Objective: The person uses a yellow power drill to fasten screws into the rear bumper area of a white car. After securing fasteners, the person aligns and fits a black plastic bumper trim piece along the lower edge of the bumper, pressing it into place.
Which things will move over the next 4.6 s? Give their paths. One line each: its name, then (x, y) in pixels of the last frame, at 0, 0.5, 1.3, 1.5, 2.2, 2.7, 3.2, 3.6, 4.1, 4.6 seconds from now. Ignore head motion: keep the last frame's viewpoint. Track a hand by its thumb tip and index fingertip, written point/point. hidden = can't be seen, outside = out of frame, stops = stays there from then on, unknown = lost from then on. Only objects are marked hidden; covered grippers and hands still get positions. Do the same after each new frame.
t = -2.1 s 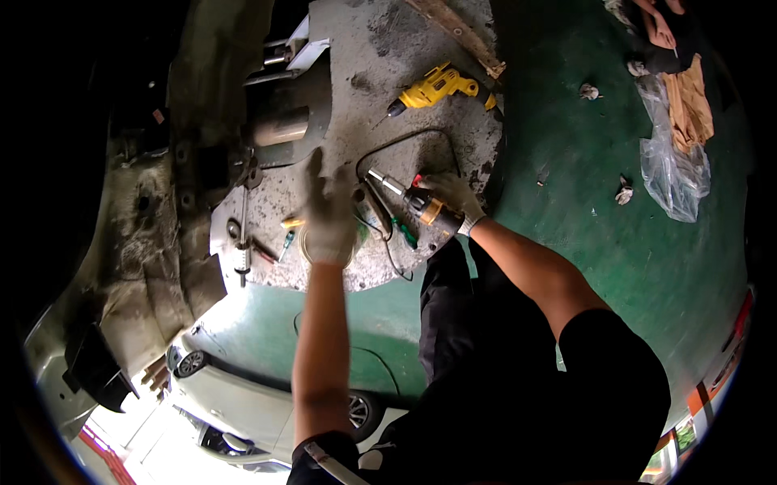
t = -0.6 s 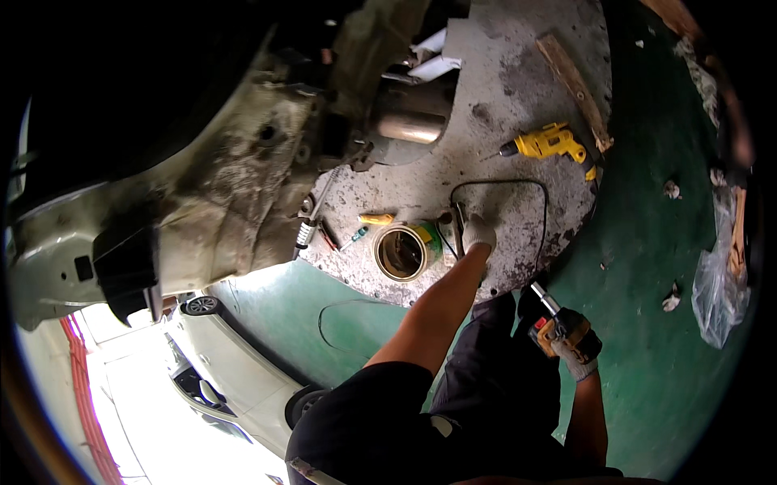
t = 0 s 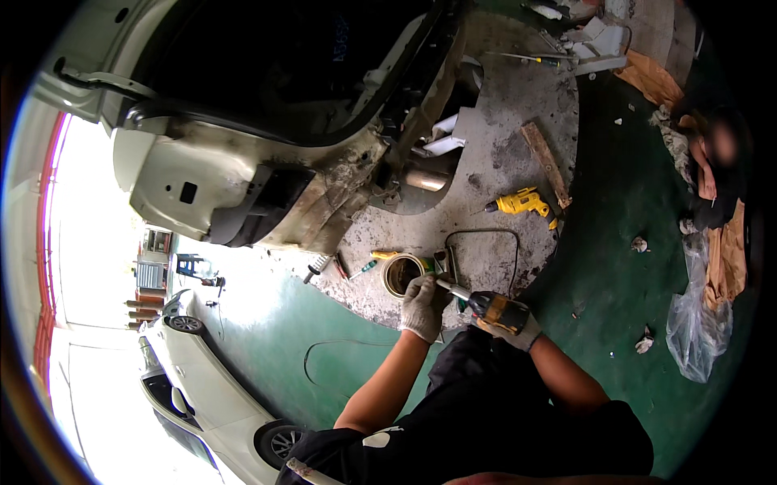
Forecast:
black and yellow cordless impact driver: (498, 310) (469, 300) (424, 287) (404, 288) (363, 228) (339, 225) (313, 246) (312, 242) stops
left hand: (426, 278)/(435, 276) (387, 282)/(391, 267) (342, 260)/(344, 250) (329, 258)/(331, 246) (247, 193)/(244, 193) (287, 198)/(269, 174) (277, 200)/(256, 179) (270, 198)/(253, 178) (268, 209)/(246, 172) (280, 204)/(263, 167)
right hand: (481, 326)/(476, 309) (452, 330)/(450, 302) (410, 312)/(416, 284) (392, 317)/(407, 285) (355, 258)/(351, 235) (357, 203)/(338, 207) (329, 249)/(338, 236) (319, 250)/(329, 238) (317, 251)/(325, 236) (318, 245)/(332, 235)

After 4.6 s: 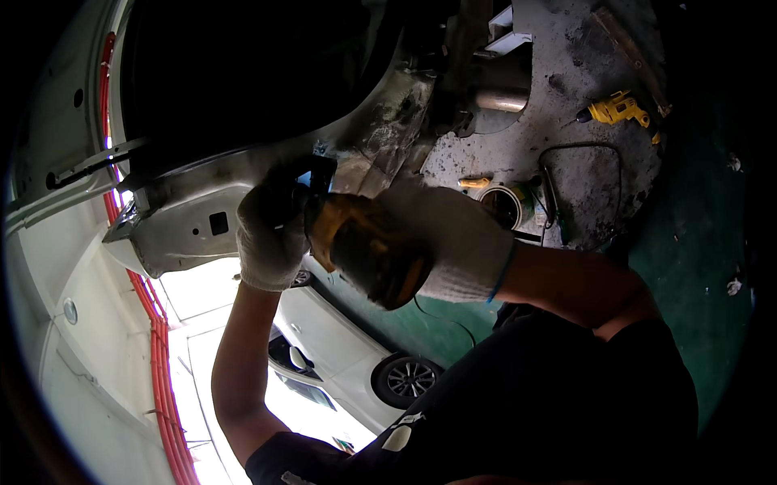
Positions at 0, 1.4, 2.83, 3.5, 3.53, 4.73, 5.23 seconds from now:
black and yellow cordless impact driver: (362, 246) (388, 184) (387, 232) (412, 207) (407, 205) (383, 243) (378, 249)
right hand: (371, 255)/(389, 231) (368, 231)/(353, 180) (388, 259)/(372, 193) (405, 227)/(378, 179) (404, 228)/(377, 180) (388, 263)/(375, 211) (386, 261)/(392, 221)

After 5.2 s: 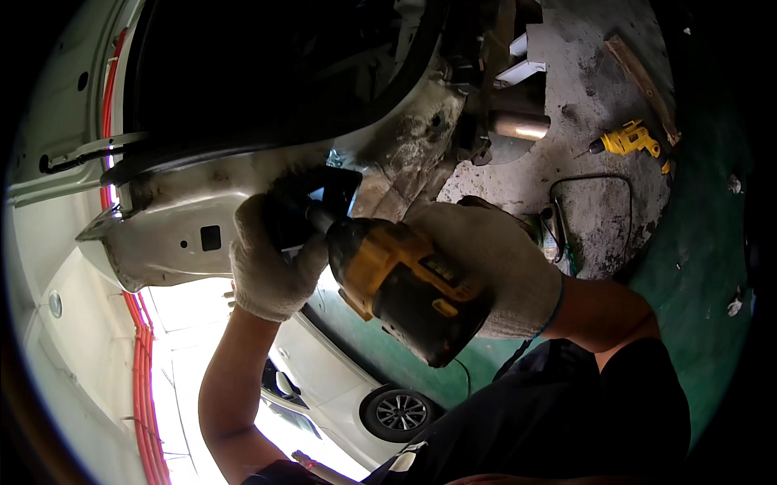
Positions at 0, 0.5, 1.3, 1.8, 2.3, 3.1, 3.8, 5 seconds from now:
black and yellow cordless impact driver: (398, 281) (414, 301) (417, 300) (404, 289) (395, 305) (385, 313) (400, 297) (437, 282)
left hand: (331, 231)/(281, 197) (322, 218)/(293, 196) (330, 233)/(290, 198) (322, 302)/(287, 159) (288, 276)/(347, 120) (322, 263)/(346, 122) (266, 216)/(299, 95) (326, 236)/(269, 179)
right hand: (408, 295)/(416, 249) (427, 319)/(419, 248) (429, 330)/(416, 240) (413, 320)/(411, 250) (417, 334)/(419, 253) (412, 325)/(412, 255) (417, 308)/(422, 256) (463, 299)/(426, 226)

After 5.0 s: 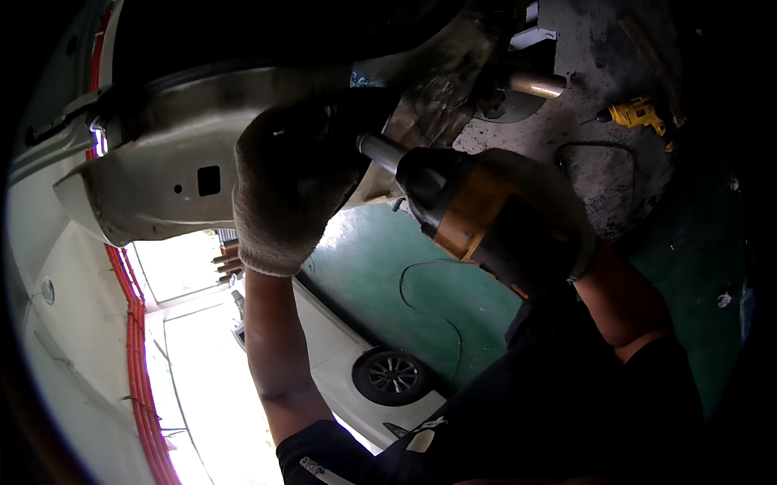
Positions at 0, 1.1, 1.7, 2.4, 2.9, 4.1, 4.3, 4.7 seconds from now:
black and yellow cordless impact driver: (480, 218) (551, 217) (626, 223) (597, 192) (601, 177) (590, 175) (587, 178) (579, 191)
left hand: (348, 171)/(287, 106) (338, 160)/(288, 98) (329, 164)/(285, 112) (198, 85)/outside (89, 136)/outside (302, 43)/(331, 4) (305, 43)/(325, 14) (413, 14)/outside
right hand: (509, 236)/(466, 159) (585, 167)/(519, 149) (608, 235)/(605, 214) (589, 202)/(592, 186) (610, 172)/(599, 165) (590, 188)/(595, 174) (589, 186)/(590, 175) (590, 199)/(592, 191)

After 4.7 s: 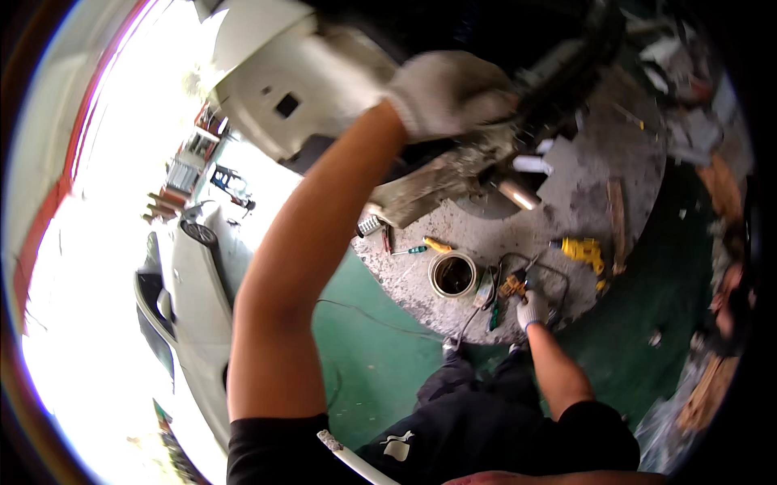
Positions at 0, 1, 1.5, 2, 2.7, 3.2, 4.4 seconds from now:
black and yellow cordless impact driver: (517, 286) (504, 298) stops
cigarette: (356, 461) (356, 461) (266, 354) (369, 330) (372, 362) (396, 399) (378, 392)
left hand: (511, 109)/(503, 90) (232, 333)/(252, 330) (206, 323)/(206, 313) (368, 328)/(378, 326) (385, 354)/(386, 358) (406, 388)/(404, 391) (388, 384)/(393, 386)
right hand: (521, 299)/(526, 294) (408, 64)/(421, 74) (405, 72)/(428, 76) (393, 72)/(414, 73) (378, 93)/(401, 91) (404, 78)/(415, 79) (554, 239)/(559, 234)

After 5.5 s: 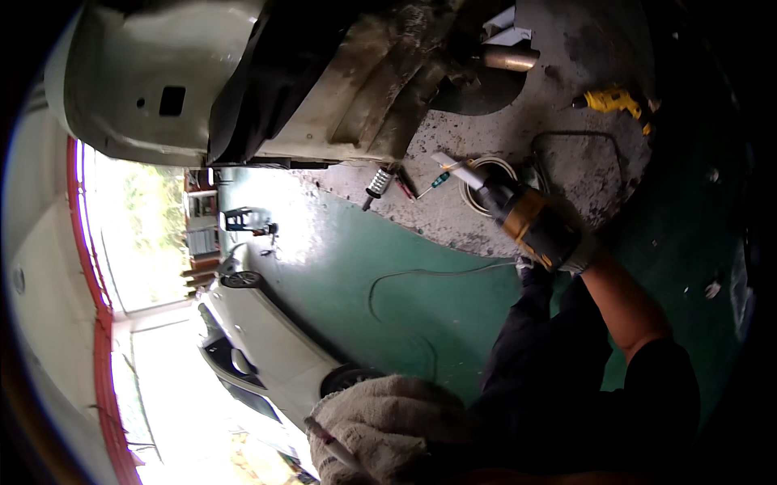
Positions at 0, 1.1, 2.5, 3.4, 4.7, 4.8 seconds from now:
black and yellow cordless impact driver: (529, 221) (309, 172) (307, 162) (558, 214) (579, 160) (579, 160)
cigarette: (336, 447) (270, 466) stops
left hand: (374, 480)/(430, 384) (206, 86)/(232, 69) (250, 81)/(251, 66) (217, 89)/(224, 59) outside outside
right hand: (520, 212)/(501, 196) (308, 207)/(308, 196) (321, 130)/(307, 140) (549, 213)/(535, 199) (638, 273)/(646, 266) (673, 308)/(683, 302)

